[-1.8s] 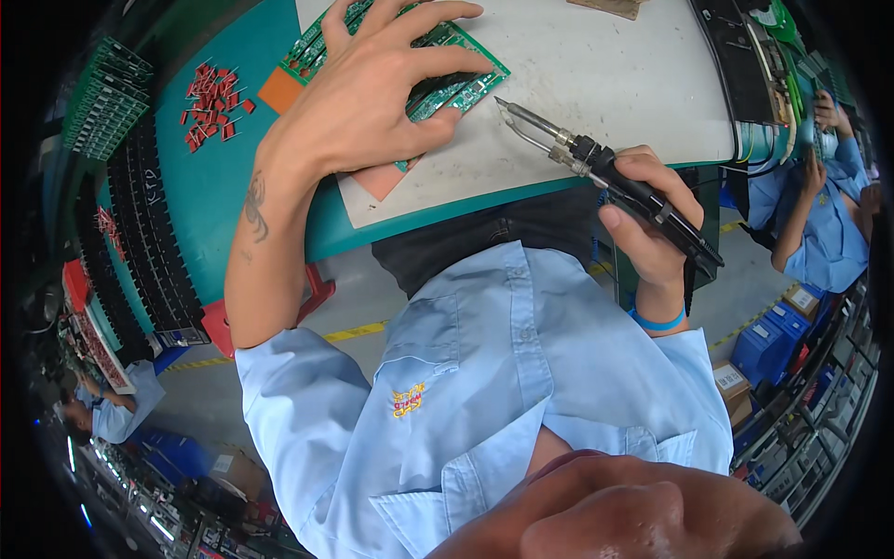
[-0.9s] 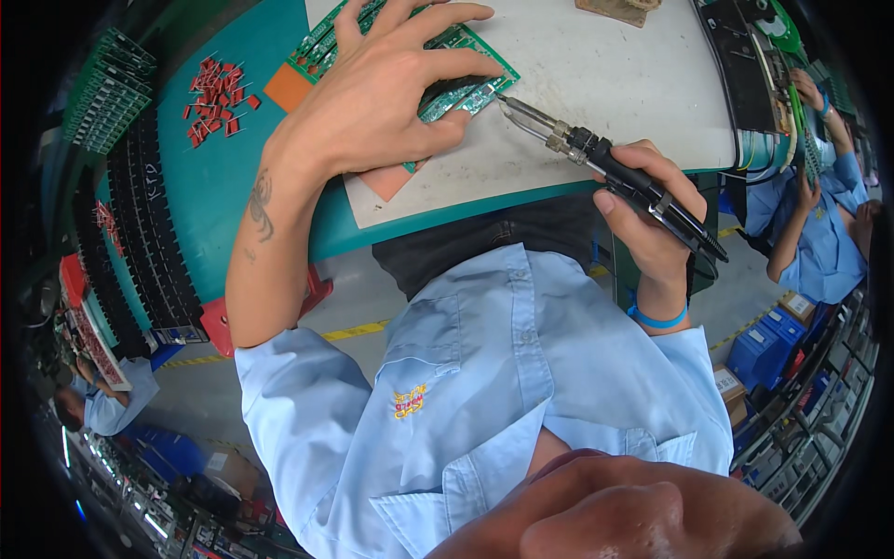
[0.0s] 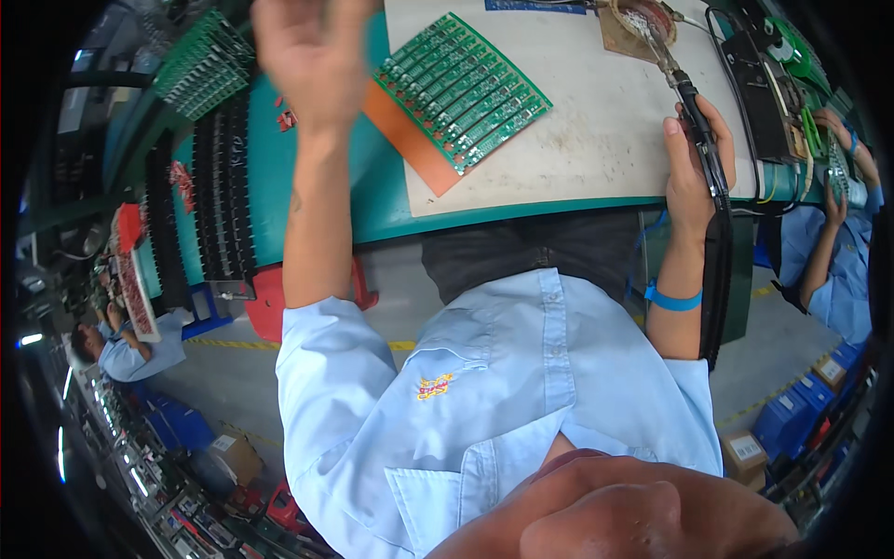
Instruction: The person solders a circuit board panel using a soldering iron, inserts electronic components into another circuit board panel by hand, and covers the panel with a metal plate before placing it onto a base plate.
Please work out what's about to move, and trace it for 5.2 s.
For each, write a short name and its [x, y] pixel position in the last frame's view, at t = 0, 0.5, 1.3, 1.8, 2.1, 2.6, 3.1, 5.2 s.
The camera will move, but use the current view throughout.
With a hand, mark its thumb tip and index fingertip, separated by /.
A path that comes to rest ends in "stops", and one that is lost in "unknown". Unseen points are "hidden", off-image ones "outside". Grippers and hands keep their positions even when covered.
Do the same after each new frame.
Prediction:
black soldering iron: [689, 101] [677, 108] [682, 117] [623, 218] [618, 216] [614, 212] [630, 199] [624, 175]
green circuit board panel: [462, 92] [464, 87] [500, 95] [496, 106] [496, 108] [498, 109] hidden hidden
orange base plate with black foam strips: [412, 140] [404, 133] [431, 100] [421, 139] stops
left hand: outside [410, 149]/[368, 109] [436, 49]/[436, 10] [469, 43]/[459, 21] [474, 54]/[463, 30] [474, 57]/[464, 34] unknown
right hand: [669, 123]/[695, 98] [657, 124]/[681, 98] [667, 129]/[682, 103] [618, 258]/[627, 208] [609, 249]/[616, 203] [606, 245]/[611, 198] [619, 235]/[629, 186] [617, 210]/[616, 161]

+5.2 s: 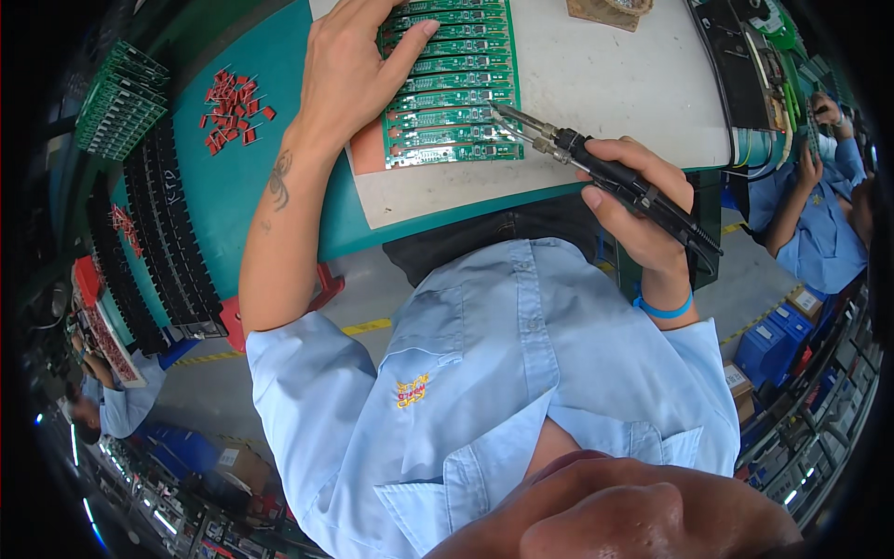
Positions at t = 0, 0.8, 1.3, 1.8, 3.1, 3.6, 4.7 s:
black soldering iron: [598, 164] [609, 159] [598, 144] [601, 143] [597, 124] [596, 103] [666, 60]
right hand: [591, 200]/[589, 149] [595, 193]/[598, 142] [586, 181]/[586, 127] [591, 175]/[595, 121] [587, 157]/[588, 107] [585, 137]/[589, 86] [636, 82]/[661, 49]

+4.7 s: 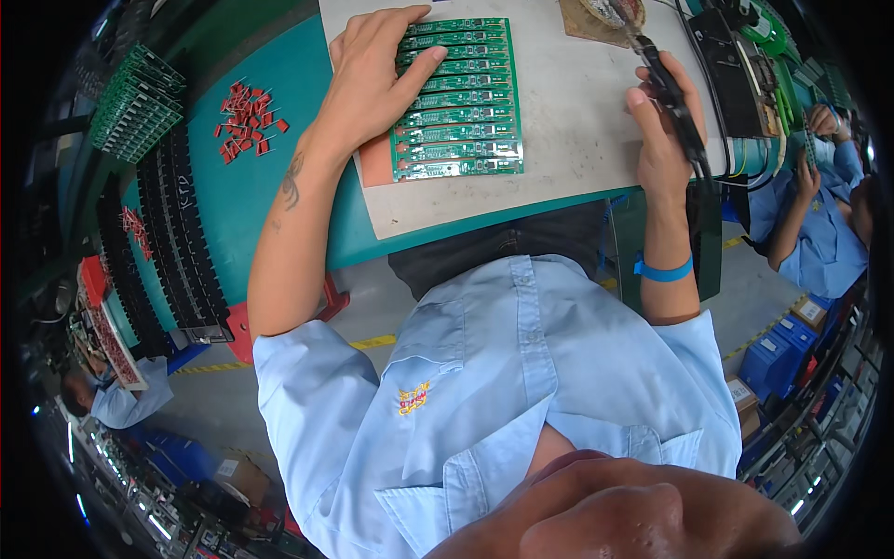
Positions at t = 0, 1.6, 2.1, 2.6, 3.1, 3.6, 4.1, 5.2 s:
black soldering iron: [657, 73] [608, 122] [597, 117] [623, 111] [608, 109] [598, 98] [598, 98] [657, 89]
green circuit board panel: [457, 99] hidden hidden hidden hidden [464, 116] hidden [441, 122]
right hand: [629, 95]/[652, 62] [597, 156]/[602, 103] [584, 145]/[586, 99] [600, 131]/[611, 87] [594, 132]/[601, 88] [585, 122]/[589, 78] [586, 124]/[592, 79] [628, 101]/[655, 67]

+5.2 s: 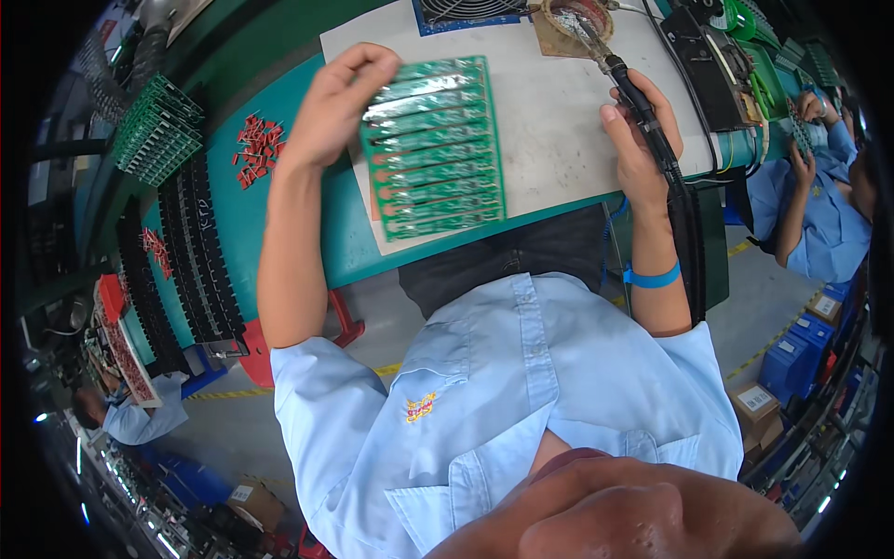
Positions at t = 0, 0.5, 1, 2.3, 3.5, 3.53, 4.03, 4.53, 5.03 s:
black soldering iron: [630, 95] [627, 95] [653, 107] [595, 33] stops
green circuit board panel: [434, 147] [294, 12] [294, 12] [294, 12] hidden hidden hidden hidden hidden
green circuit board panel: hidden hidden hidden hidden [152, 127] [154, 120] [136, 140] [310, 242] [310, 241]
left hand: [383, 63]/[393, 64] [207, 65]/[229, 59] [237, 49]/[256, 40] [313, 38]/[313, 36] [149, 134]/[134, 127] [149, 139]/[135, 129] [94, 141]/[97, 122] [255, 248]/[255, 228] [266, 267]/[261, 238]
right hand: [605, 110]/[627, 75] [604, 110]/[625, 75] [638, 109]/[664, 85] [399, 450]/[363, 457] [525, 151]/[530, 132] [525, 152]/[530, 133] [527, 155]/[530, 137] [377, 164]/[365, 151] [309, 140]/[301, 132]

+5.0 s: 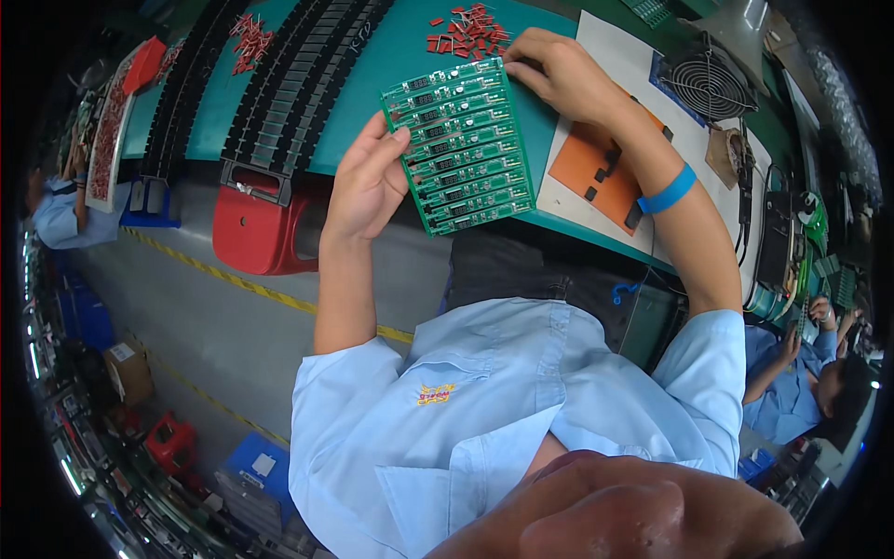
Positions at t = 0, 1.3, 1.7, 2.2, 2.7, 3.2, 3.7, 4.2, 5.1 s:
green circuit board panel: [458, 145] [546, 125] [550, 126] [552, 129] [554, 129] [562, 136] [558, 135] [488, 149] [480, 150]
small red capacitor: hidden [545, 82] [541, 86] [544, 81] [545, 81] [539, 75] [512, 75] [425, 109] [416, 110]
left hand: [399, 133]/[414, 104] [523, 173]/[506, 97] [531, 182]/[512, 98] [532, 184]/[516, 100] [533, 186]/[516, 105] [537, 184]/[523, 103] [510, 173]/[505, 103] [421, 173]/[430, 123] [413, 177]/[427, 130]
right hand: [515, 68]/[510, 57] [549, 94]/[545, 65] [545, 102]/[539, 76] [545, 97]/[542, 72] [547, 101]/[546, 78] [547, 88]/[548, 52] [613, 41]/[608, 28] [517, 65]/[513, 50] [498, 63]/[508, 58]

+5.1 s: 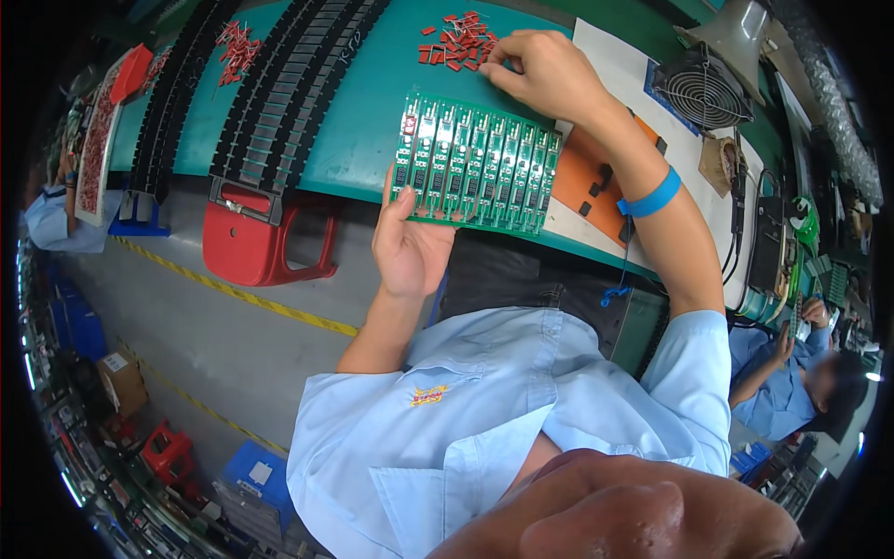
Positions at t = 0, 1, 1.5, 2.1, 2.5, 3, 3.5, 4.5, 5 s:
green circuit board panel: [475, 165] [497, 127] [501, 132] [501, 131] [509, 137] [461, 156] [461, 167] [492, 127] [495, 127]
small red capacitor: [409, 124] [434, 86] [451, 91] [458, 92] [469, 94] [395, 117] [390, 123] [436, 84] [444, 86]
small red capacitor: [483, 64] [526, 72] [505, 95] [486, 97] [484, 91] [415, 119] [409, 126] [457, 88] [463, 90]
small red capacitor: hidden hidden hidden hidden hidden [476, 79] [473, 67] [495, 91] [494, 93]
left hand: [407, 194]/[421, 145] [434, 154]/[444, 104] [449, 157]/[457, 106] [454, 160]/[457, 111] [457, 162]/[461, 114] [391, 184]/[397, 141] [380, 187]/[391, 146] [430, 152]/[433, 108] [435, 156]/[437, 111]
right hand: [492, 73]/[503, 68] [510, 87]/[511, 84] [500, 110]/[489, 86] [494, 112]/[485, 93] [490, 104]/[487, 87] [524, 73]/[523, 64] [488, 72]/[487, 62] [504, 114]/[495, 94] [501, 111]/[493, 90]

